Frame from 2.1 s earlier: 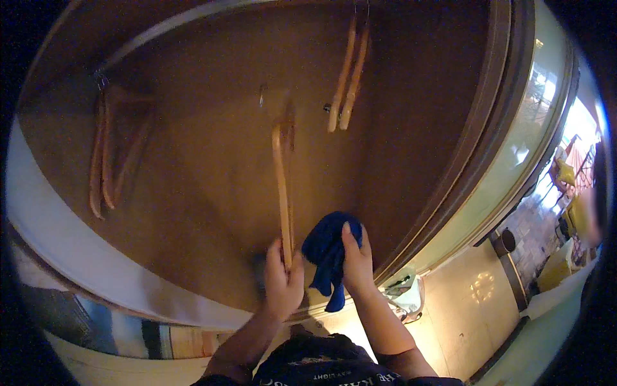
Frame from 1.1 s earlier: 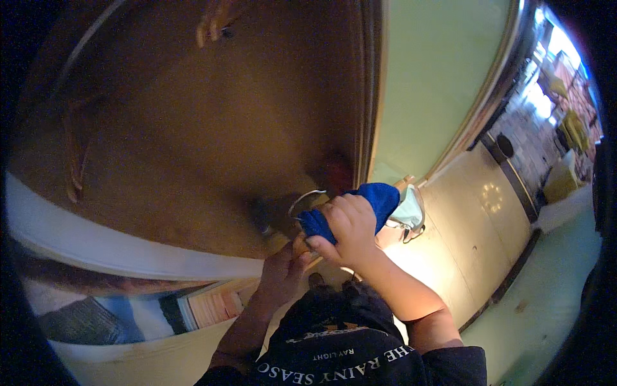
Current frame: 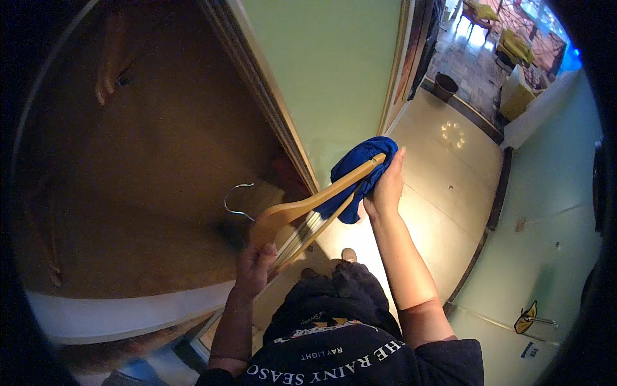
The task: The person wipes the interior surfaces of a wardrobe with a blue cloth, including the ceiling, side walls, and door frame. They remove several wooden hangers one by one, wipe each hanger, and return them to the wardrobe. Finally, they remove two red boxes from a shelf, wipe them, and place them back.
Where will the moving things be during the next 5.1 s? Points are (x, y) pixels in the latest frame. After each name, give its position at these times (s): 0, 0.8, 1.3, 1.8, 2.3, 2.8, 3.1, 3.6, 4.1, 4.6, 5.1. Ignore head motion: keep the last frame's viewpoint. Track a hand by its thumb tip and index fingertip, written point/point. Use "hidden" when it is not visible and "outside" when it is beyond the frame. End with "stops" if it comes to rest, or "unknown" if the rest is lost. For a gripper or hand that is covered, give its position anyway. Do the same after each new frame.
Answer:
blue cloth: (359, 174) (358, 192) (369, 187) (386, 212) (424, 218) (408, 209) (419, 205) (364, 208) (351, 214) (219, 214) (79, 209)
wooden hanger: (294, 214) (325, 181) (330, 177) (352, 173) (413, 192) (370, 227) (336, 219) (312, 220) (256, 236) (148, 215) (43, 185)
left hand: (268, 245)/(273, 257) (310, 214)/(312, 229) (314, 209)/(322, 228) (327, 206)/(347, 209) (380, 233)/(383, 198) (360, 235)/(357, 230) (317, 225)/(315, 222) (292, 230)/(292, 228) (233, 245)/(233, 243) (145, 222)/(127, 221) (46, 194)/(51, 182)
right hand: (405, 151)/(379, 150) (406, 176)/(382, 170) (390, 177)/(380, 174) (384, 216)/(386, 200) (410, 223)/(422, 205) (396, 239)/(400, 224) (398, 223)/(408, 213) (344, 229)/(360, 204) (353, 220)/(341, 206) (225, 225)/(208, 208) (89, 224)/(72, 210)

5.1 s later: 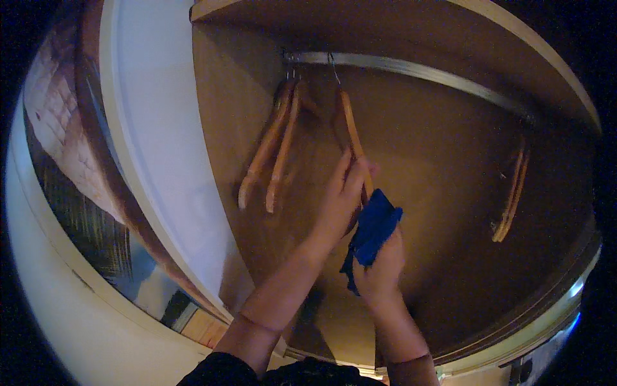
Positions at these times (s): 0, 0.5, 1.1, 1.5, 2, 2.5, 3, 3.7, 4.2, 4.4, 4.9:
blue cloth: (373, 230) (332, 200) (422, 289) (444, 313) (446, 331) (431, 343) (412, 358) outside outside outside outside
wooden hanger: (351, 135) (320, 121) (277, 140) stops
wooden hanger with metal clips: (510, 193) (510, 193) (510, 193) (504, 179) (485, 183) (397, 343) (386, 357) (415, 371) (448, 369) outside outside
left hand: (362, 161)/(361, 152) (321, 141)/(329, 137) (467, 217)/(462, 206) (508, 188)/(501, 195) (483, 202)/(473, 196) (357, 364)/(355, 360) (362, 362)/(357, 360) (388, 370)/(383, 367) (417, 364)/(405, 373) (434, 382)/outside outside
right hand: (358, 246)/(370, 219) (329, 219)/(333, 193) (411, 295)/(409, 281) (435, 327)/(433, 314) (439, 347)/(435, 332) (410, 372)/(429, 333) (393, 362)/(415, 350) outside/(461, 380) unknown

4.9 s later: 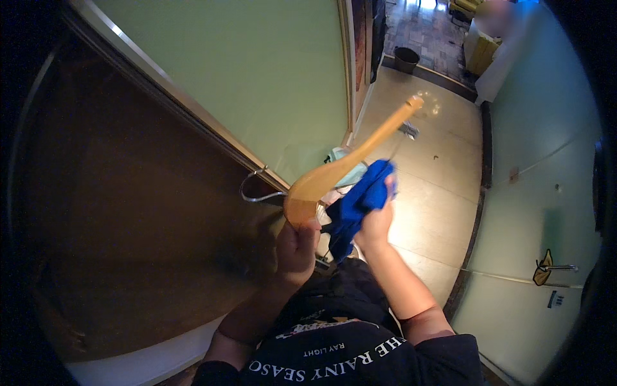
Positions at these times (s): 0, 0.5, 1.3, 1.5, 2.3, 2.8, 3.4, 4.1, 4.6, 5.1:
blue cloth: (360, 203) (350, 218) (398, 219) (394, 229) (352, 201) (332, 205) (222, 254) (64, 274) (68, 286) (106, 222)
wooden hanger with metal clips: (318, 185) (300, 165) (394, 222) (361, 229) (273, 221) (227, 243) (140, 273) (32, 272) (38, 277) (61, 307)
left hand: (311, 222)/(317, 231) (283, 197)/(307, 210) (364, 231)/(369, 207) (356, 235)/(351, 226) (251, 234)/(255, 234) (208, 265)/(210, 259) (142, 272)/(125, 276) (38, 267)/(34, 266) (46, 286)/(43, 277) (77, 255)/(70, 240)
right hand: (392, 178)/(368, 173) (368, 200)/(350, 196) (391, 222)/(394, 210) (375, 240)/(384, 224) (343, 214)/(353, 196) (330, 198)/(327, 191) (224, 265)/(217, 260) (71, 281)/(62, 279) (77, 296)/(69, 289) (103, 230)/(101, 218)

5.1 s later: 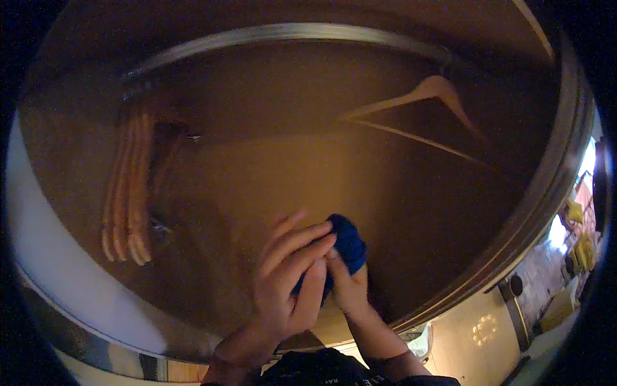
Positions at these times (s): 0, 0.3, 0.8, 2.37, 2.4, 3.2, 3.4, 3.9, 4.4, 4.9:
blue cloth: (342, 249) (427, 237) (434, 241) (366, 341) (371, 340) (409, 379) (455, 377) outside outside outside
wooden hanger: (429, 104) (429, 104) (416, 106) (299, 364) (298, 365) (399, 370) (419, 375) (472, 371) outside outside
left hand: (322, 258)/(332, 234) (442, 173)/(439, 153) (452, 129)/(446, 125) (274, 373)/(278, 374) (274, 373)/(278, 375) (367, 379)/(366, 385) (386, 381)/outside (442, 378)/(440, 383) outside outside
right hand: (332, 251)/(333, 234) (431, 227)/(425, 219) (445, 231)/(435, 226) (362, 337)/(378, 325) (369, 336)/(382, 324) (437, 370)/(426, 363) (490, 365)/(476, 357) outside outside outside

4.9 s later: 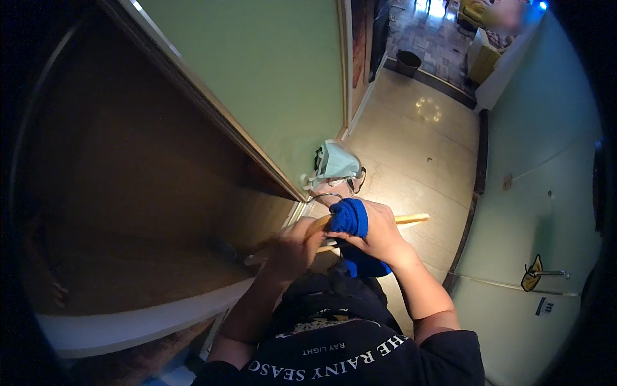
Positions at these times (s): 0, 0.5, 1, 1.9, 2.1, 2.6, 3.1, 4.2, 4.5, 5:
blue cloth: (352, 224) (324, 203) (333, 207) (87, 235) (68, 230) (71, 246) (122, 243) (235, 104) (266, 130) (188, 226)
wooden hanger: (323, 226) (277, 222) (228, 233) (37, 227) (28, 223) (34, 249) (45, 269) stops
left hand: (323, 232)/(315, 224) (270, 232)/(265, 227) (212, 245)/(213, 243) (55, 220)/(49, 216) (38, 217)/(37, 211) (46, 259)/(40, 254) (110, 222)/(92, 199) (248, 147)/(251, 136) (256, 158)/(262, 151) (237, 252)/(225, 243)
right hand: (337, 233)/(344, 212) (292, 234)/(304, 209) (331, 213)/(326, 197) (97, 248)/(75, 228) (78, 244)/(58, 223) (79, 267)/(67, 246) (130, 234)/(129, 220) (231, 122)/(230, 95) (262, 148)/(272, 115) (203, 255)/(193, 253)

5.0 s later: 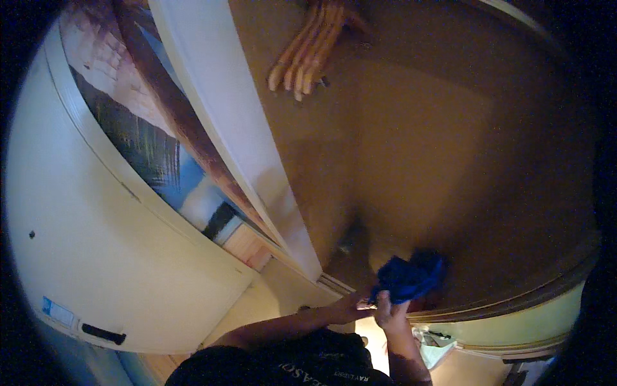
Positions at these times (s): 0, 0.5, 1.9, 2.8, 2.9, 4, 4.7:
blue cloth: (409, 276) (214, 73) (275, 198) (298, 248) (296, 253) (369, 336) (453, 327)
left hand: (373, 309)/(380, 292) (210, 152)/(200, 136) (273, 248)/(270, 226) (285, 282)/(287, 262) (288, 283)/(289, 262) (353, 344)/(364, 336) (495, 309)/(499, 276)
right hand: (378, 293)/(380, 281) (189, 105)/(207, 72) (265, 209)/(280, 192) (296, 249)/(301, 245) (296, 252)/(297, 250) (376, 336)/(379, 331) (474, 304)/(490, 304)

